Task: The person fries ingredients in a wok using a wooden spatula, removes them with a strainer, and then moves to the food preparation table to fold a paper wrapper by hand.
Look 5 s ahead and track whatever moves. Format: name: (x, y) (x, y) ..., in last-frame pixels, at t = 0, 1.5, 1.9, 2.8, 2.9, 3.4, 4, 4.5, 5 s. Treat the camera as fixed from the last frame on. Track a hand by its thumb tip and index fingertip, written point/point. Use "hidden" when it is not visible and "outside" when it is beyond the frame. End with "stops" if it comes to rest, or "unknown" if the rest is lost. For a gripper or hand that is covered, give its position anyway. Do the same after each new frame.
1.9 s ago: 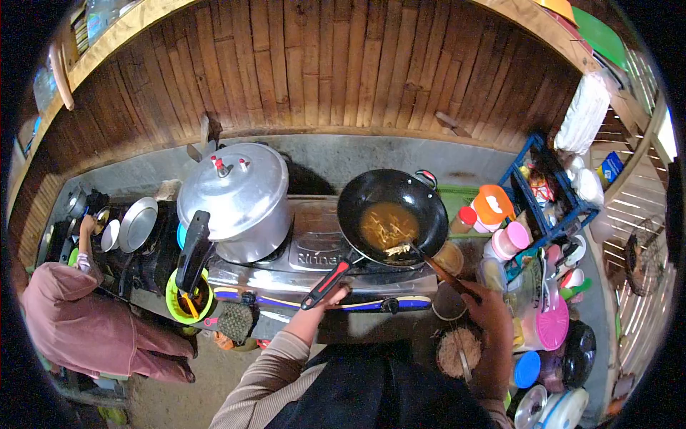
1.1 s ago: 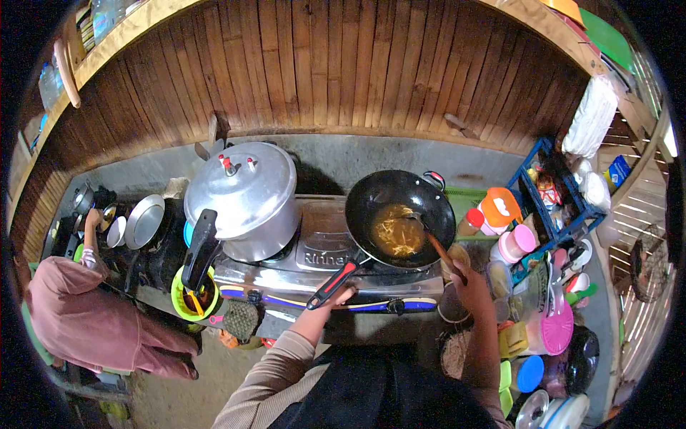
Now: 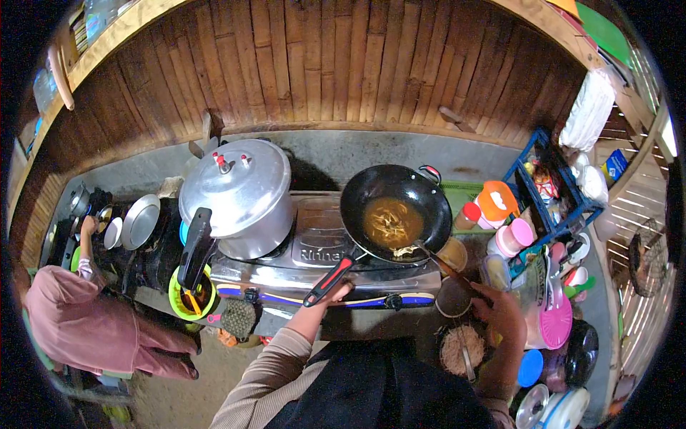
wooden-handled spatula: (446, 268) (444, 269) (450, 274) (421, 239) (423, 232) (452, 262) (444, 271) (418, 229) (442, 242)
left hand: (351, 284)/(353, 271) (352, 279)/(359, 267) (351, 283)/(355, 268) (349, 279)/(354, 268) (349, 280)/(353, 267) (337, 282)/(352, 263) (354, 287)/(348, 268) (330, 274)/(343, 267) (346, 280)/(350, 266)
right hand: (479, 299)/(477, 280) (472, 301)/(472, 284) (485, 310)/(484, 292) (440, 267)/(441, 251) (439, 260)/(440, 245) (475, 293)/(477, 273) (472, 304)/(472, 283) (431, 255)/(433, 236) (459, 274)/(461, 259)

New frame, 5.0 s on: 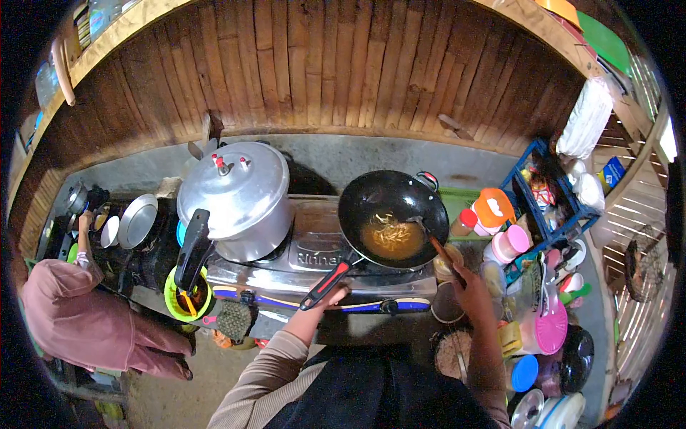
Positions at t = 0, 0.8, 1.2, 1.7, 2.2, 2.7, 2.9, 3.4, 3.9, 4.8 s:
wooden-handled spatula: (438, 248) (443, 276) (406, 265) (420, 237) (422, 276) (424, 284) (411, 278) (404, 226) (425, 229) (445, 270)
left hand: (342, 284)/(346, 270) (352, 289)/(348, 278) (332, 300)/(333, 308) (312, 285)/(329, 295) (313, 281)/(334, 290) (316, 274)/(340, 284) (314, 273)/(339, 280) (316, 277)/(325, 281) (319, 276)/(328, 288) (323, 282)/(330, 286)
right hand: (455, 280)/(457, 264) (477, 314)/(478, 294) (424, 296)/(427, 280) (423, 263)/(428, 248) (430, 318)/(438, 302) (442, 327)/(448, 307) (427, 314)/(430, 296) (417, 252)/(422, 239) (443, 256)/(445, 241) (481, 298)/(479, 280)

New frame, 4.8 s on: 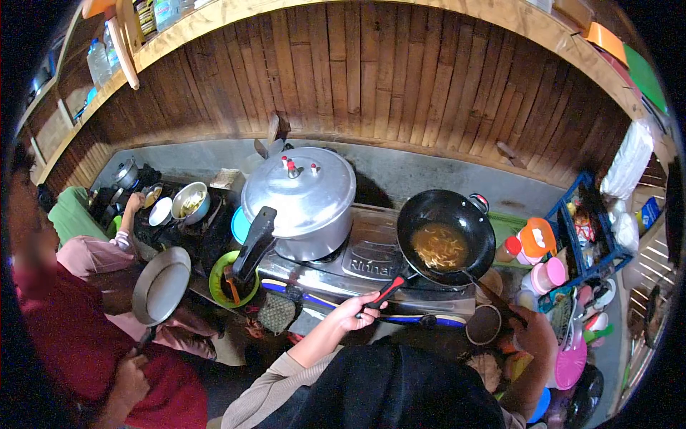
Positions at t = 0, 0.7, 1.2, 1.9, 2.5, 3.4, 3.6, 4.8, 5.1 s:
wooden-handled spatula: (489, 293) (458, 252) (477, 264) (478, 305) (472, 306) (473, 266) (473, 277) (475, 298) (468, 272)
right hand: (515, 322)/(516, 306) (471, 274)/(473, 260) (484, 287)/(488, 271) (493, 343)/(496, 326) (485, 340)/(487, 323) (481, 289)/(485, 274) (485, 305)/(490, 291) (489, 334)/(494, 317) (480, 302)/(485, 287)

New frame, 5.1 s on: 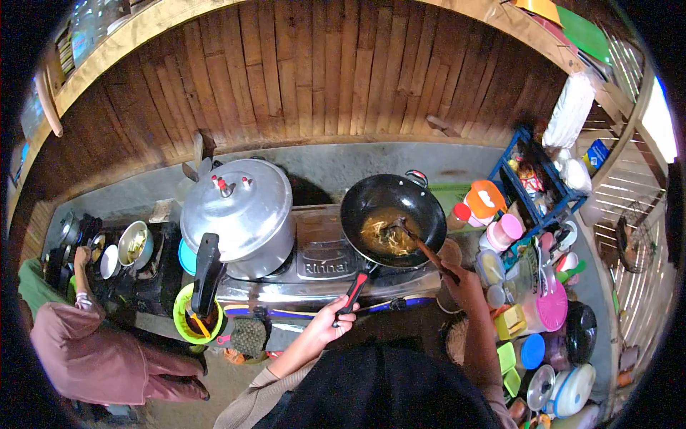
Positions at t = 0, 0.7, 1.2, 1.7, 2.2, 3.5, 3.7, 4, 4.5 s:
wooden-handled spatula: (426, 250) (443, 267) (443, 279) (441, 279) (407, 244) (447, 284) (448, 285) (439, 281) (411, 243)
right hand: (445, 276)/(446, 260) (463, 292)/(463, 277) (474, 310)/(472, 295) (466, 309)/(466, 294) (428, 267)/(428, 254) (475, 315)/(475, 298) (475, 315)/(475, 298) (460, 307)/(460, 291) (425, 264)/(426, 250)

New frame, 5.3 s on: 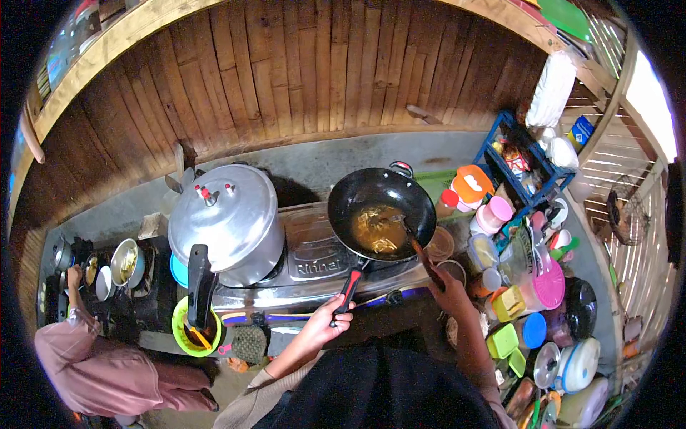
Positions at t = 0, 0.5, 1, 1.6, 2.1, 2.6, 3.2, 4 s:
wooden-handled spatula: (421, 253) (412, 248) (411, 248) (411, 248) (411, 248) (401, 241) (366, 212) (344, 223)
metal mesh strainer: (451, 275) (451, 275) (451, 275) (451, 275) (531, 244) (551, 258) (476, 226) (404, 223)
left hand: (341, 294)/(348, 291) (338, 290)/(353, 293) (368, 303)/(381, 306) (397, 304)/(410, 308) (419, 276)/(424, 277) (424, 252)/(415, 259) (362, 232)/(353, 220) (343, 261)/(336, 253)
right hand: (432, 282)/(434, 264) (425, 280)/(428, 276) (391, 297)/(402, 300) (477, 329)/(486, 325) (476, 327)/(480, 331) (478, 343)/(481, 345) (478, 299)/(482, 286) (447, 254)/(440, 242)

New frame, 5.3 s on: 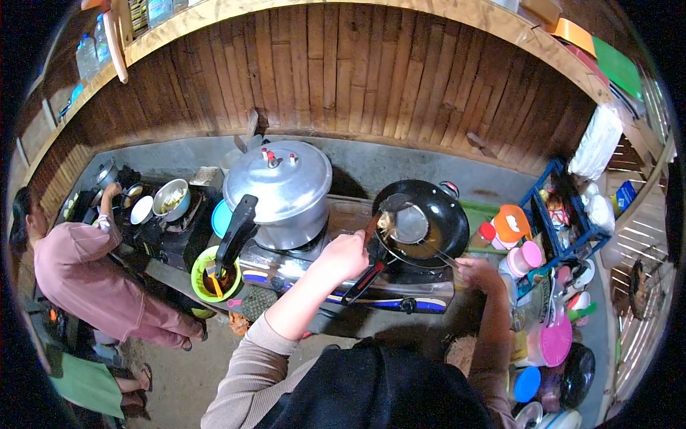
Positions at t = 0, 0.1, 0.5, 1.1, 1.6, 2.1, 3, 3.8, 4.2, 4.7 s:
metal mesh strainer: (408, 223) (420, 215) (432, 207) (435, 215) (407, 231) (432, 206) (406, 232) (446, 210) (417, 219) (419, 224)
right hand: (460, 268)/(454, 262) (461, 271)/(457, 263) (471, 261)/(467, 256) (470, 264)/(468, 247) (454, 280)/(453, 271) (453, 268)/(453, 257) (455, 270)/(449, 265) (473, 262)/(475, 249) (455, 269)/(459, 259) (454, 285)/(456, 274)

